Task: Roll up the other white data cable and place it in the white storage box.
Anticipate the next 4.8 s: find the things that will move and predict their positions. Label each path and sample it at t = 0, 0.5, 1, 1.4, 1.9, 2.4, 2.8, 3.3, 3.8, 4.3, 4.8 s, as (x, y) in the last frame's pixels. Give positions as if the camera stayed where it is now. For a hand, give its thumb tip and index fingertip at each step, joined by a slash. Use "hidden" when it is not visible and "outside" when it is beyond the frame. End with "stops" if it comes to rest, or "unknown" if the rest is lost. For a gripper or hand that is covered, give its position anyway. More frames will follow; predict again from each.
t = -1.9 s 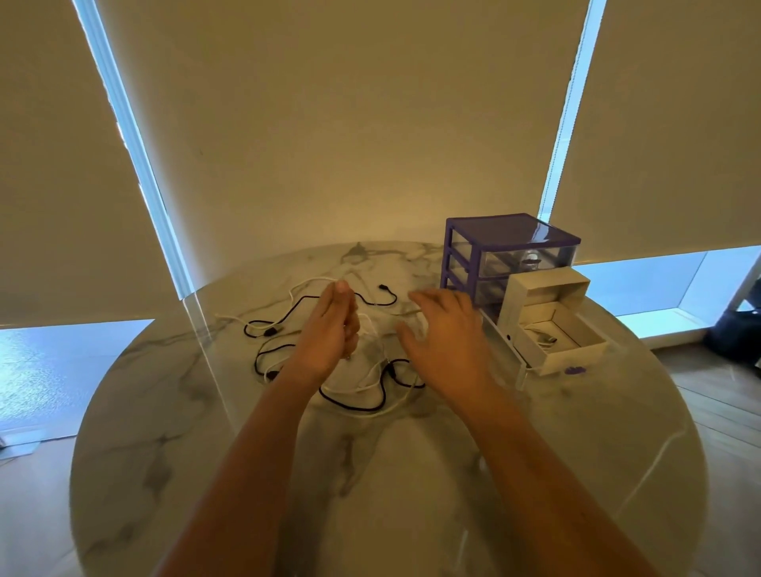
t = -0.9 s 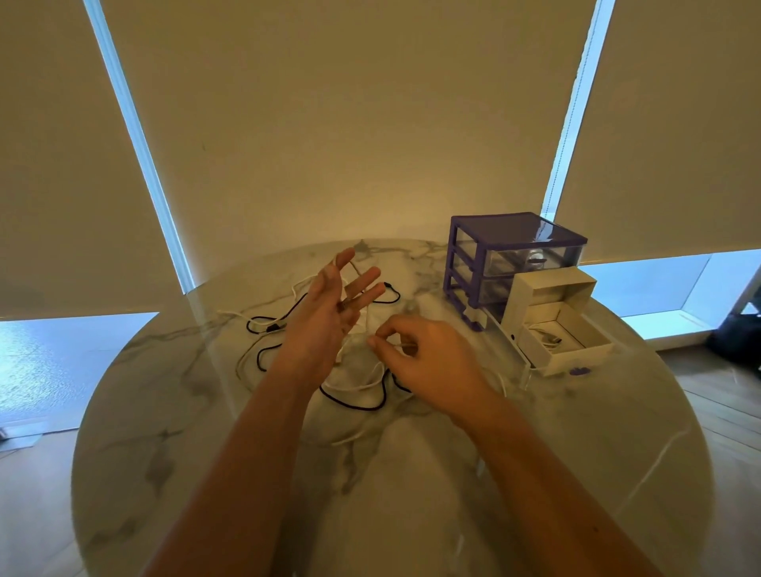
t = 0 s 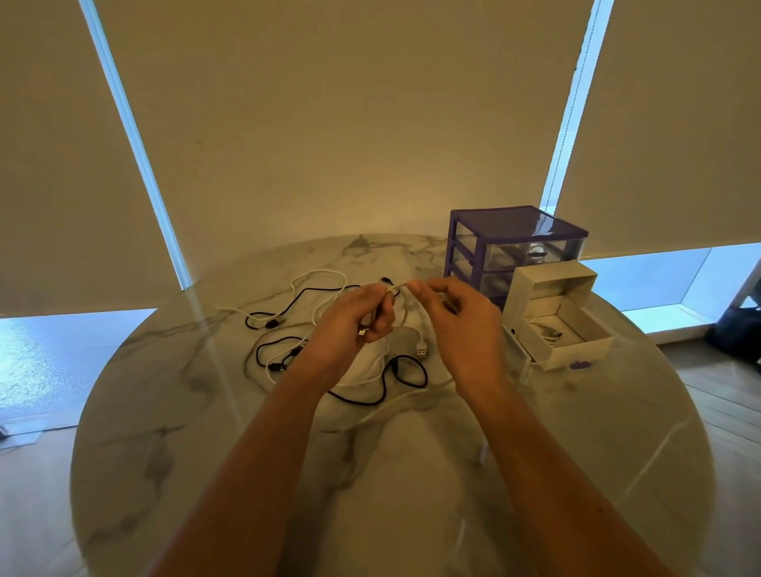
off-white data cable: (398, 293) (381, 296) (368, 288) (351, 303) (395, 300) (377, 276) (353, 272) (350, 285) (391, 295) (390, 295) (351, 275)
left hand: (382, 285)/(391, 314) (356, 270)/(368, 285) (316, 259)/(340, 249) (320, 256)/(342, 246) (379, 290)/(405, 302) (346, 267)/(352, 282) (326, 260)/(325, 274) (324, 255)/(350, 251) (381, 284)/(397, 297) (375, 282)/(388, 307) (329, 265)/(341, 283)
right hand: (418, 278)/(418, 284) (413, 287)/(402, 301) (403, 327)/(396, 329) (372, 331)/(377, 339) (419, 282)/(410, 279) (405, 302)/(391, 308) (418, 299)/(414, 306) (377, 325)/(382, 330) (401, 304)/(395, 329) (406, 285)/(398, 304) (440, 267)/(422, 278)

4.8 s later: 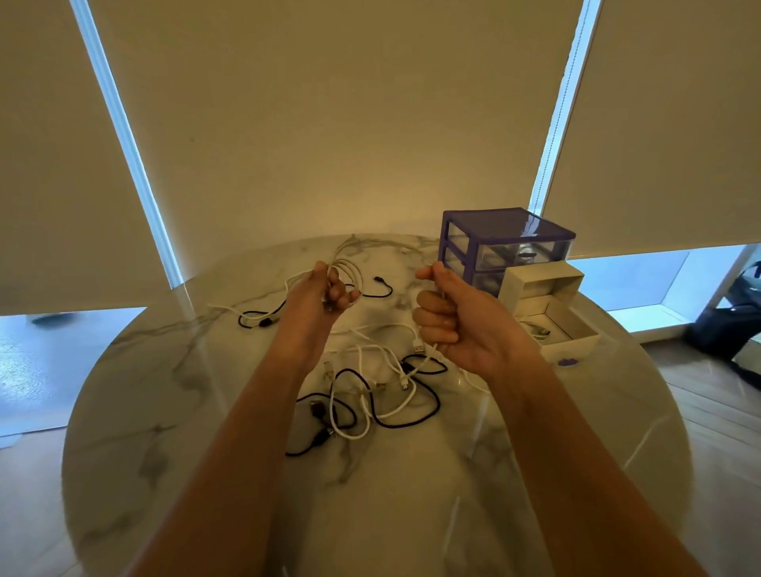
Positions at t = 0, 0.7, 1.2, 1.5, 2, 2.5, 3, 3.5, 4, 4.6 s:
off-white data cable: (347, 274) (361, 285) (364, 294) (371, 297) (371, 302) (373, 310) (388, 305) (384, 300) stops
left hand: (325, 263)/(337, 282) (339, 268)/(346, 286) (338, 261)/(356, 282) (350, 269)/(354, 289) (354, 269)/(373, 288) (359, 284)/(354, 301) (359, 284)/(381, 282) (386, 291)/(383, 272) (382, 289)/(383, 285) (373, 284)/(386, 285)
right hand: (434, 266)/(417, 277) (413, 297)/(402, 283) (372, 284)/(372, 256) (382, 273)/(369, 294) (381, 292)/(378, 294) (387, 294)/(375, 306) (406, 293)/(403, 309) (399, 296)/(392, 301) (402, 288)/(396, 289) (403, 288)/(399, 287)

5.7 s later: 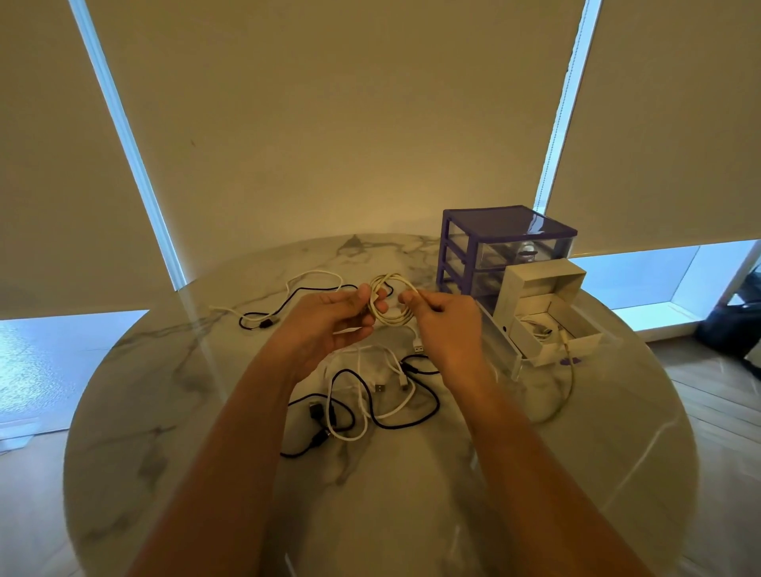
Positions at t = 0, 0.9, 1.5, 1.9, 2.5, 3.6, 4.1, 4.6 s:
off-white data cable: (391, 300) (321, 269) (354, 271) (363, 281) (389, 299) (331, 266) (311, 252) (373, 282)
left hand: (372, 289)/(388, 297) (297, 267)/(304, 266) (330, 271)/(342, 273) (343, 274)/(355, 275) (372, 294)/(380, 291) (308, 268)/(311, 266) (292, 256)/(299, 254) (351, 273)/(358, 271)
right hand: (407, 288)/(401, 289) (382, 333)/(387, 350) (464, 254)/(446, 245) (489, 244)/(466, 256) (437, 266)/(410, 270) (381, 370)/(382, 360) (394, 372)/(399, 359) (384, 313)/(385, 308)

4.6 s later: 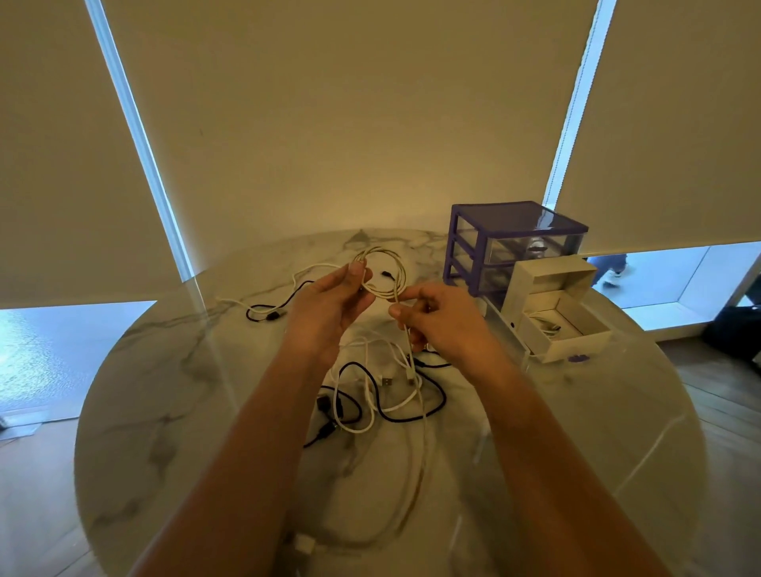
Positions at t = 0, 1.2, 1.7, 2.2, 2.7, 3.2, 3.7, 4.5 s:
off-white data cable: (382, 275) (372, 280) (325, 251) (359, 256) (395, 277) (400, 288) (380, 294) (311, 257)
left hand: (360, 265)/(367, 264) (358, 258)/(359, 257) (301, 238)/(303, 238) (333, 248)/(341, 247) (376, 265)/(378, 267) (381, 276)/(386, 260) (369, 268)/(368, 264) (289, 248)/(291, 249)
right hand: (392, 307)/(394, 301) (396, 305)/(393, 304) (406, 375)/(394, 376) (455, 273)/(441, 264) (427, 276)/(411, 271) (388, 309)/(396, 276) (385, 353)/(381, 312) (420, 354)/(415, 342)

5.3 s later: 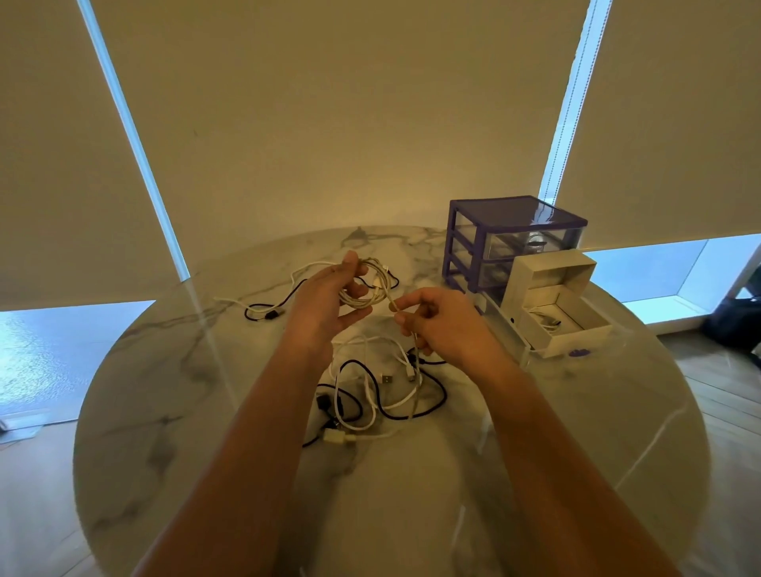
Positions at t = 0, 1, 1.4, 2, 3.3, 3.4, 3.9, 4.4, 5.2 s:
off-white data cable: (366, 283) (355, 287) (335, 270) (395, 289) (346, 263) (344, 262) (348, 254) (398, 278) (372, 268)
left hand: (353, 252)/(369, 271) (352, 256)/(355, 276) (317, 248)/(333, 260) (377, 269)/(391, 281) (320, 251)/(334, 259) (317, 249)/(328, 257) (321, 246)/(336, 250) (375, 268)/(393, 274) (346, 258)/(366, 263)
right hand: (396, 313)/(391, 308) (401, 299)/(400, 306) (400, 339)/(387, 338) (447, 267)/(429, 263) (388, 357)/(379, 343) (391, 358)/(386, 347) (403, 364)/(398, 352) (412, 278)/(411, 304) (411, 280)/(400, 287)

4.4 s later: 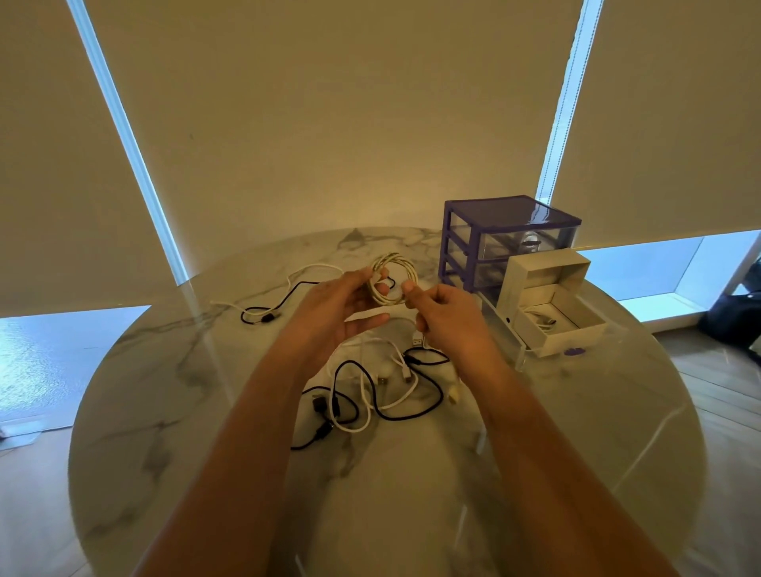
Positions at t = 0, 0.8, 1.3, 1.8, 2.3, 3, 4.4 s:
off-white data cable: (392, 280) (366, 270) (359, 260) (385, 268) (397, 268) (393, 299) (359, 275)
left hand: (370, 270)/(387, 276) (341, 261)/(361, 264) (333, 256)/(349, 258) (365, 271)/(377, 277) (384, 278)/(387, 283) (377, 274)/(393, 286) (338, 257)/(356, 268)
right hand: (406, 279)/(406, 305) (405, 281)/(394, 288) (409, 292)/(398, 285) (445, 264)/(435, 254) (431, 271)/(415, 262) (382, 298)/(394, 278) (371, 335)/(372, 317)

